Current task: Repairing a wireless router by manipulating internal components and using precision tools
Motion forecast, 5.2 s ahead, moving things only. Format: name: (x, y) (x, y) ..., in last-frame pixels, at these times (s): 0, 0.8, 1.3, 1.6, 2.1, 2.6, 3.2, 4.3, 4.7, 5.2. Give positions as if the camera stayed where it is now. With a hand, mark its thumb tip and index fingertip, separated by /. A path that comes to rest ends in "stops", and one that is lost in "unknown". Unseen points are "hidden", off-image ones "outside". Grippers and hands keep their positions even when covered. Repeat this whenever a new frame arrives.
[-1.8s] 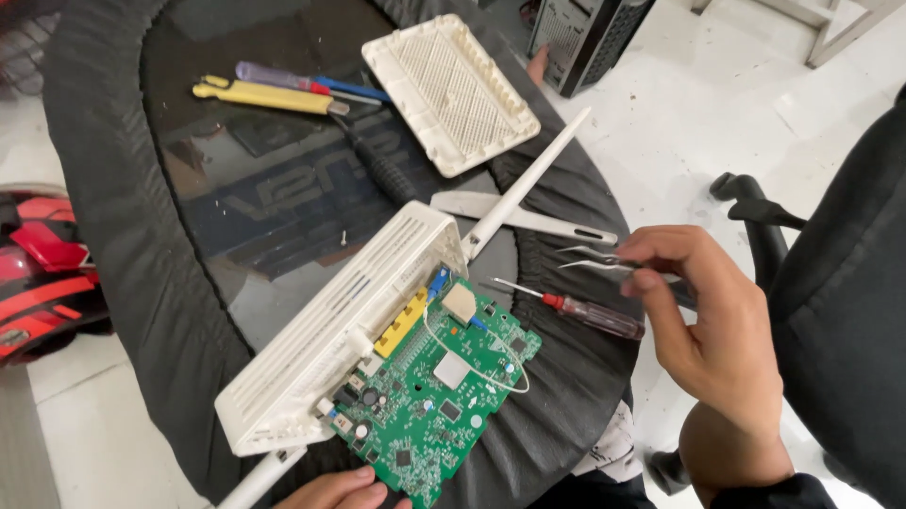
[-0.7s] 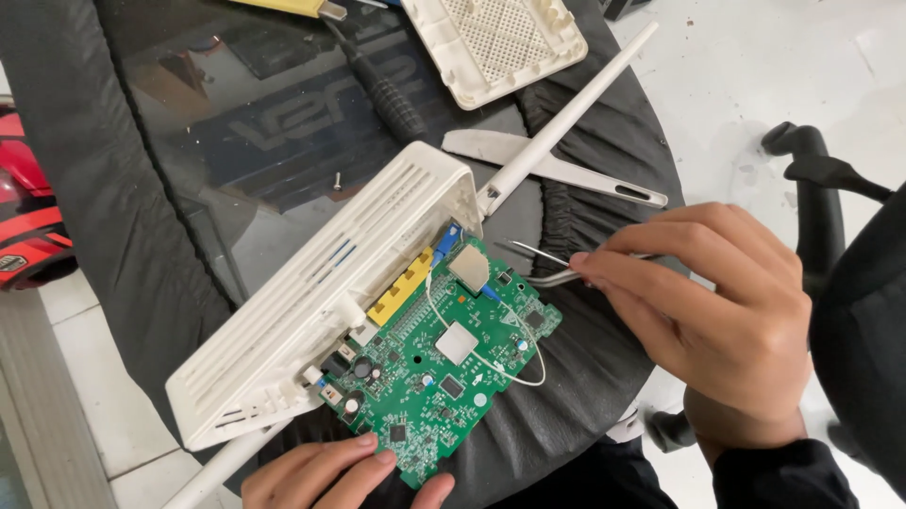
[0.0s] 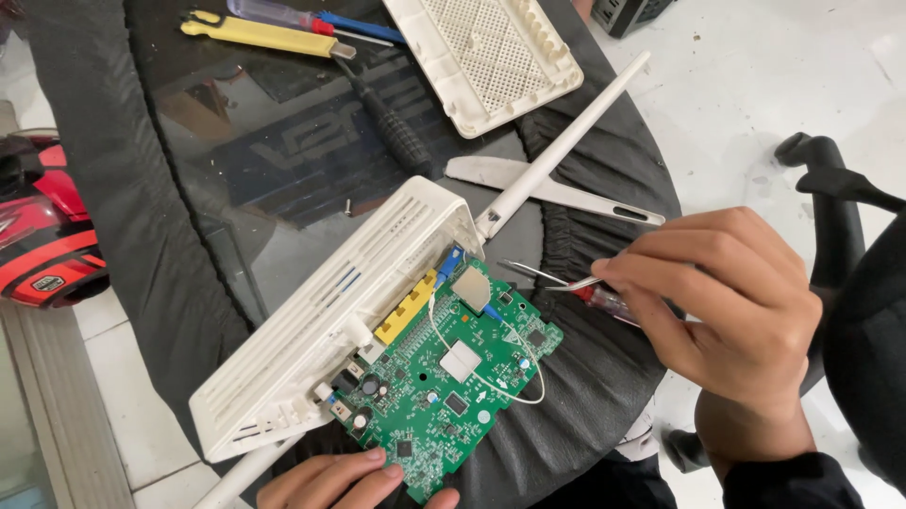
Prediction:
curved metal tweezers: (606, 279) (619, 250) (607, 276) (598, 286) (609, 280) (613, 277) (599, 284) (589, 286) (590, 288) (591, 294)
left hand: (457, 494)/(396, 471) (377, 507)/(398, 489) (448, 498)/(395, 479) (450, 487)/(395, 473) (452, 490)/(395, 472) (456, 485)/(396, 471) stops
right hand: (616, 259)/(608, 264) (631, 234)/(623, 243) (616, 263)/(610, 266) (598, 272)/(595, 276) (608, 267)/(596, 264) (611, 268)/(599, 265) (603, 265)/(592, 270) (601, 259)/(590, 276) (603, 258)/(596, 276) (595, 270)/(591, 286)

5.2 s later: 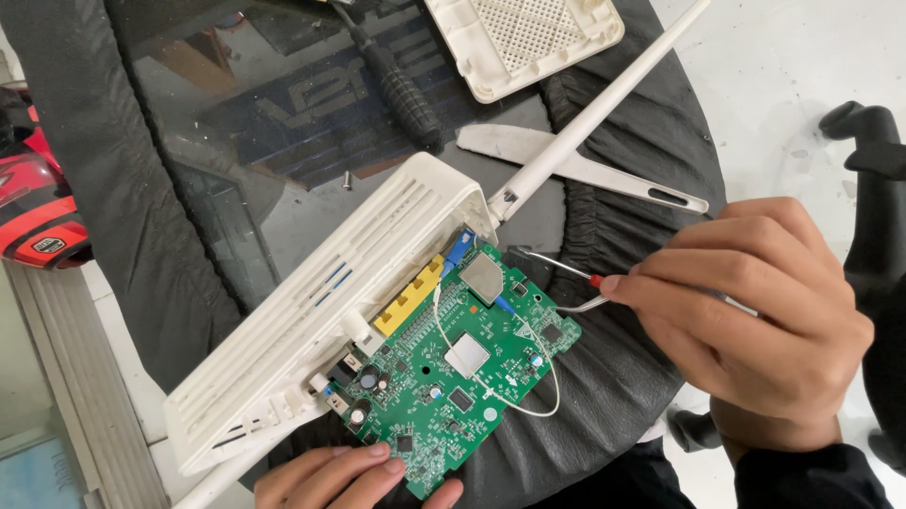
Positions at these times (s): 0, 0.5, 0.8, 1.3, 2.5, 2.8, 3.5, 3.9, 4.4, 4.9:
curved metal tweezers: (617, 297) (610, 308) (605, 310) (604, 309) (606, 312) (600, 316) (659, 364) (657, 408) (520, 453) (508, 452)
left hand: (458, 477)/(394, 465) (460, 482)/(394, 464) (461, 481)/(395, 464) (460, 481)/(395, 464) (461, 482)/(395, 466) (460, 479)/(398, 466) (449, 485)/(396, 476) (426, 497)/(385, 483) (427, 488)/(383, 480) (421, 484)/(379, 479)
right hand: (624, 270)/(618, 287) (610, 295)/(607, 299) (611, 297)/(603, 295) (611, 295)/(604, 298) (608, 294)/(608, 306) (608, 297)/(607, 307) (687, 351)/(658, 338) (693, 404)/(661, 388) (532, 432)/(527, 438) (528, 447)/(509, 439)

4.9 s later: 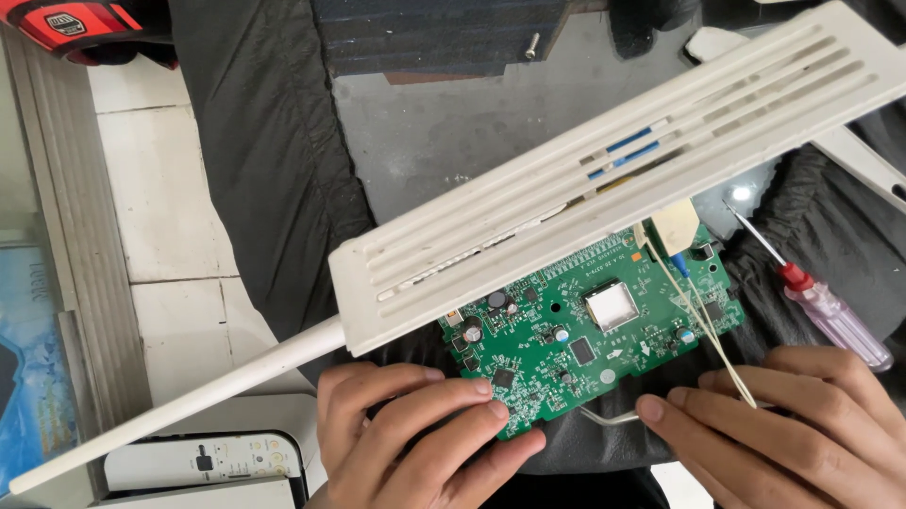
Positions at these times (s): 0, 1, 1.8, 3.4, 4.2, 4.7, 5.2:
curved metal tweezers: (631, 416) (616, 389) (615, 389) (585, 424) hidden hidden outside
left hand: (547, 425)/(499, 406) (541, 422)/(499, 404) (537, 421)/(497, 406) (506, 461)/(443, 398) (398, 373)/(400, 352) (428, 363)/(416, 334) (446, 377)/(428, 346)
right hand: (657, 418)/(640, 403) (637, 389)/(623, 375) (633, 375)/(630, 374) (622, 435)/(593, 409) unknown

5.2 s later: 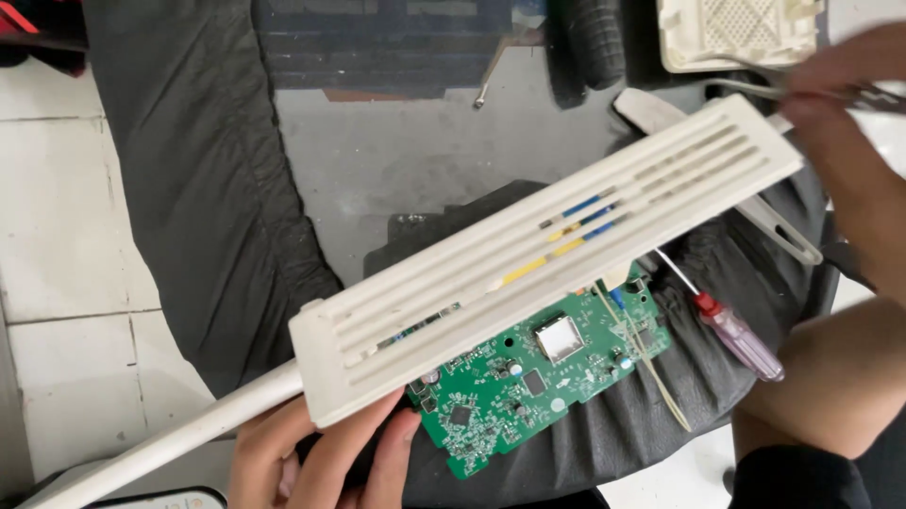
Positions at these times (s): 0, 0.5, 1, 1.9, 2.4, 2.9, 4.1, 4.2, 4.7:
curved metal tweezers: (800, 88) (675, 72) stops
small screwdriver with red collar and clear handle: (719, 318) (717, 318) (776, 354) (704, 399) (650, 433) (608, 415) (639, 421) (650, 418) (750, 445)
right hand: (808, 86)/(790, 82) (709, 347)/(742, 286) (800, 374)/(772, 323) (721, 490)/(753, 426) (114, 460)/(177, 397) (356, 476)/(459, 382) (636, 437)/(654, 412) (639, 423)/(668, 406) (800, 400)/(811, 394)

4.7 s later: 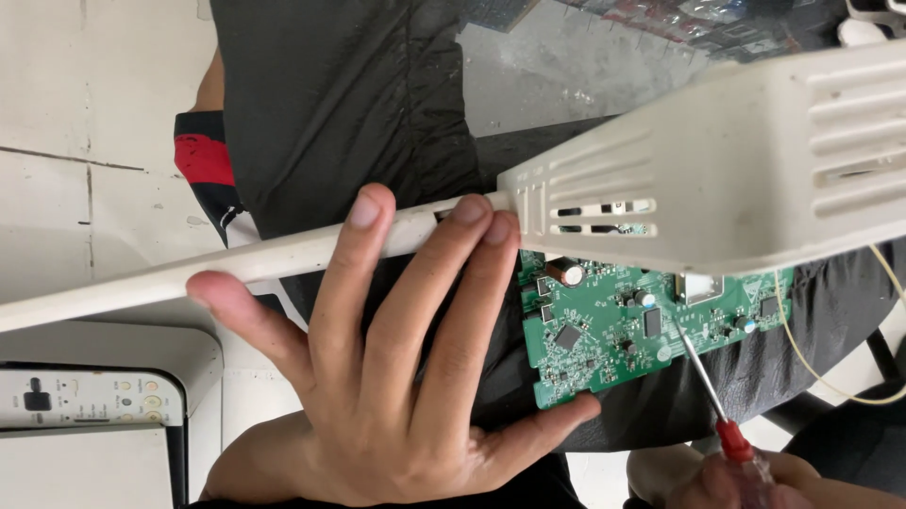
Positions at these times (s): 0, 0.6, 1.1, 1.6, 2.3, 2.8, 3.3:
small screwdriver with red collar and clear handle: (736, 445) (693, 413) (679, 415) (677, 411) (671, 428) (715, 437) (712, 409)
left hand: (632, 413)/(487, 208) (609, 421)/(506, 219) (597, 432)/(512, 229) (603, 439)/(507, 227) (610, 445)/(499, 231) stops
right hand: (796, 415)/(812, 412) (671, 458)/(659, 444) (680, 473)/(641, 468) (661, 465)/(633, 454) (667, 473)/(655, 471) (682, 449)/(727, 493) (723, 440)/(704, 429)

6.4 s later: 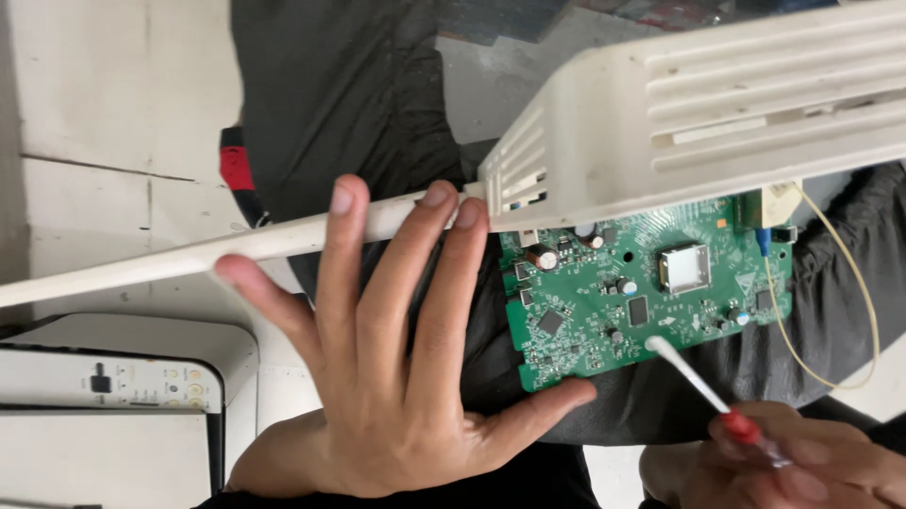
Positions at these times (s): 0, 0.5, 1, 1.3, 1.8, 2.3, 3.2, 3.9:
small screwdriver with red collar and clear handle: (738, 426) (700, 389) (687, 346) (684, 347) (682, 348) (663, 350) (674, 369) (706, 365)
left hand: (594, 397)/(476, 219) (614, 413)/(500, 255) (596, 390)/(524, 265) (590, 384)/(516, 246) (584, 381)/(517, 240) (593, 387)/(517, 245) (603, 392)/(521, 246) (610, 393)/(525, 246)
right hand: (781, 402)/(779, 414) (722, 409)/(743, 412) (709, 376)/(721, 374) (699, 381)/(712, 372) (696, 380)/(695, 370) (662, 380)/(689, 375) (667, 394)/(696, 395) (727, 397)/(739, 388)

